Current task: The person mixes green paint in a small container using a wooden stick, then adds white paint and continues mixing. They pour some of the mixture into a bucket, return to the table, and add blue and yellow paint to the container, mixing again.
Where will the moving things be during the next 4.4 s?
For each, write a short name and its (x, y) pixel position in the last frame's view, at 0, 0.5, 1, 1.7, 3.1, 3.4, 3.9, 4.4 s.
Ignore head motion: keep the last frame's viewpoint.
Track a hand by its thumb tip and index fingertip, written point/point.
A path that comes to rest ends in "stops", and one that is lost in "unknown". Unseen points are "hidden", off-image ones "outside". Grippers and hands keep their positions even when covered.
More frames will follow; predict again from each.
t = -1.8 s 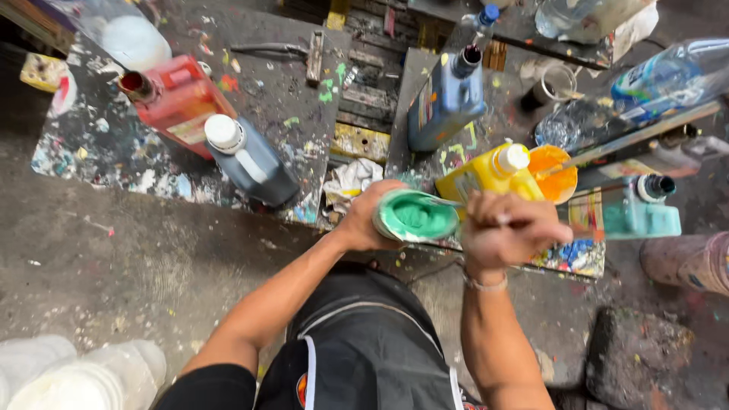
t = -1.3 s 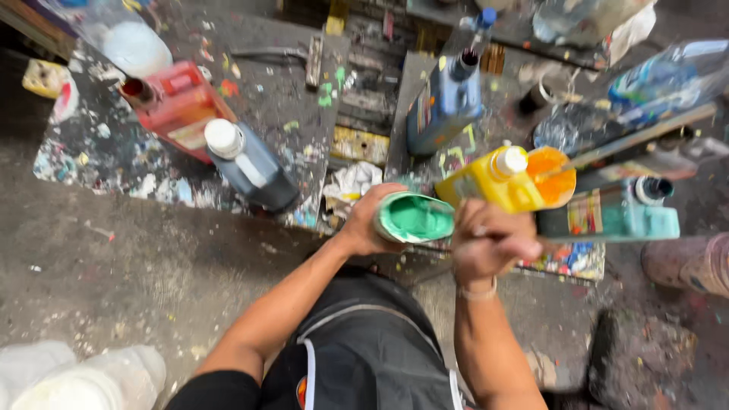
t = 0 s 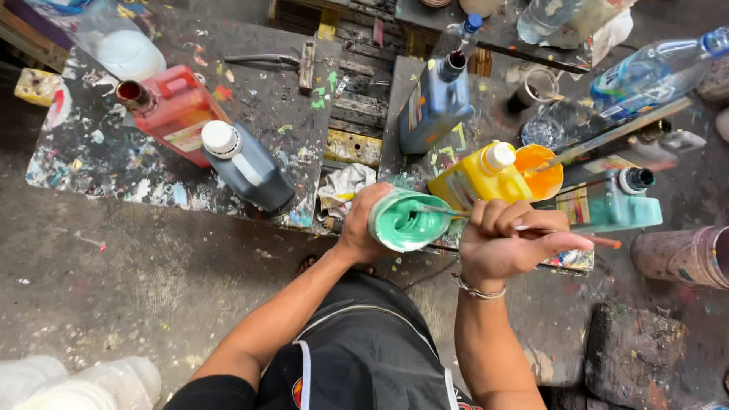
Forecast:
small container of green paint: (409, 221) (401, 219) (409, 222) (390, 216) (417, 236) (405, 214) (428, 221) (415, 239)
wooden stirring stick: (518, 225) (550, 221) (523, 243) (547, 264) (510, 259) (562, 276) (526, 264) (505, 273)
left hand: (415, 233)/(387, 193) (400, 233)/(382, 191) (402, 261)/(407, 195) (379, 255)/(386, 187) (396, 262)/(416, 203) (397, 216)/(386, 187) (421, 232)/(404, 194) (401, 270)/(416, 208)
right hand: (577, 244)/(521, 230) (626, 236)/(589, 209) (619, 285)/(538, 266) outside/(669, 327) (570, 304)/(491, 271) (627, 343)/(549, 285) (584, 319)/(524, 274) (525, 293)/(459, 287)

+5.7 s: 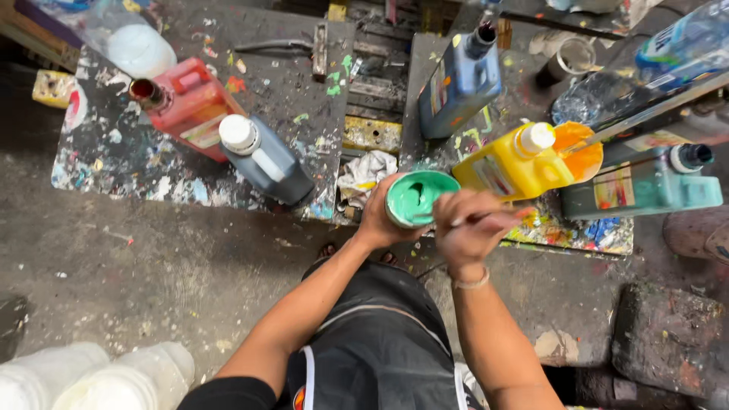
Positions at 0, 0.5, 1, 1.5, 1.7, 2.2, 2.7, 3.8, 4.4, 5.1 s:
small container of green paint: (418, 199) (423, 201) (435, 198) (437, 194) stops
wooden stirring stick: (478, 219) (481, 210) (497, 159) stops
yellow paint jug: (511, 166) (511, 166) (511, 166) (524, 166) (525, 166) (528, 192) stops
white cap of the yellow jug: (538, 138) (538, 138) (538, 138) (535, 131) (536, 134) (449, 188) hidden hidden hidden (560, 118)
left hand: (424, 227)/(402, 176) (439, 234)/(407, 183) (444, 229)/(409, 179) (450, 229)/(409, 179) (444, 230)/(411, 179) (438, 234)/(404, 177) (499, 169)/(486, 137) (397, 171)/(384, 151) (371, 185)/(364, 168) (386, 193)/(389, 182)
right hand: (522, 223)/(458, 223) (523, 208)/(467, 211) (546, 208)/(605, 201) (486, 176)/(553, 156) (490, 172)/(557, 156) (496, 196)/(556, 187) (493, 198)/(555, 185) (445, 195)/(452, 181) (454, 193)/(455, 180) (565, 123)/(625, 101)

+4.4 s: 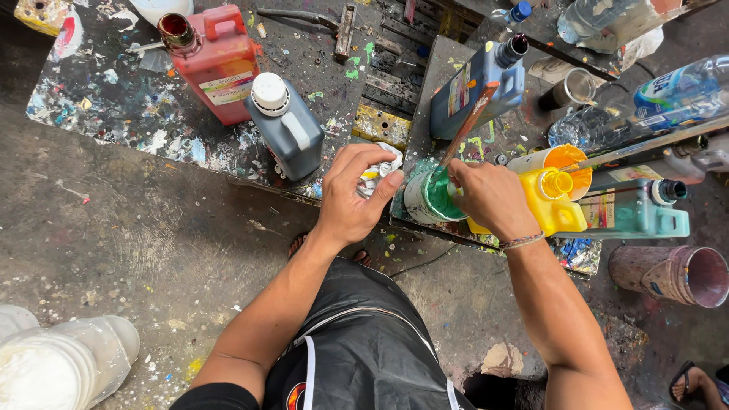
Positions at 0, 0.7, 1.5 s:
white cap of the yellow jug: hidden (578, 143) (512, 172)
left hand: (401, 174)/(393, 157) (409, 185)/(409, 175) (383, 196)/(387, 194)
right hand: (457, 198)/(461, 186) (580, 149)/(638, 139) (703, 237)/(669, 222)

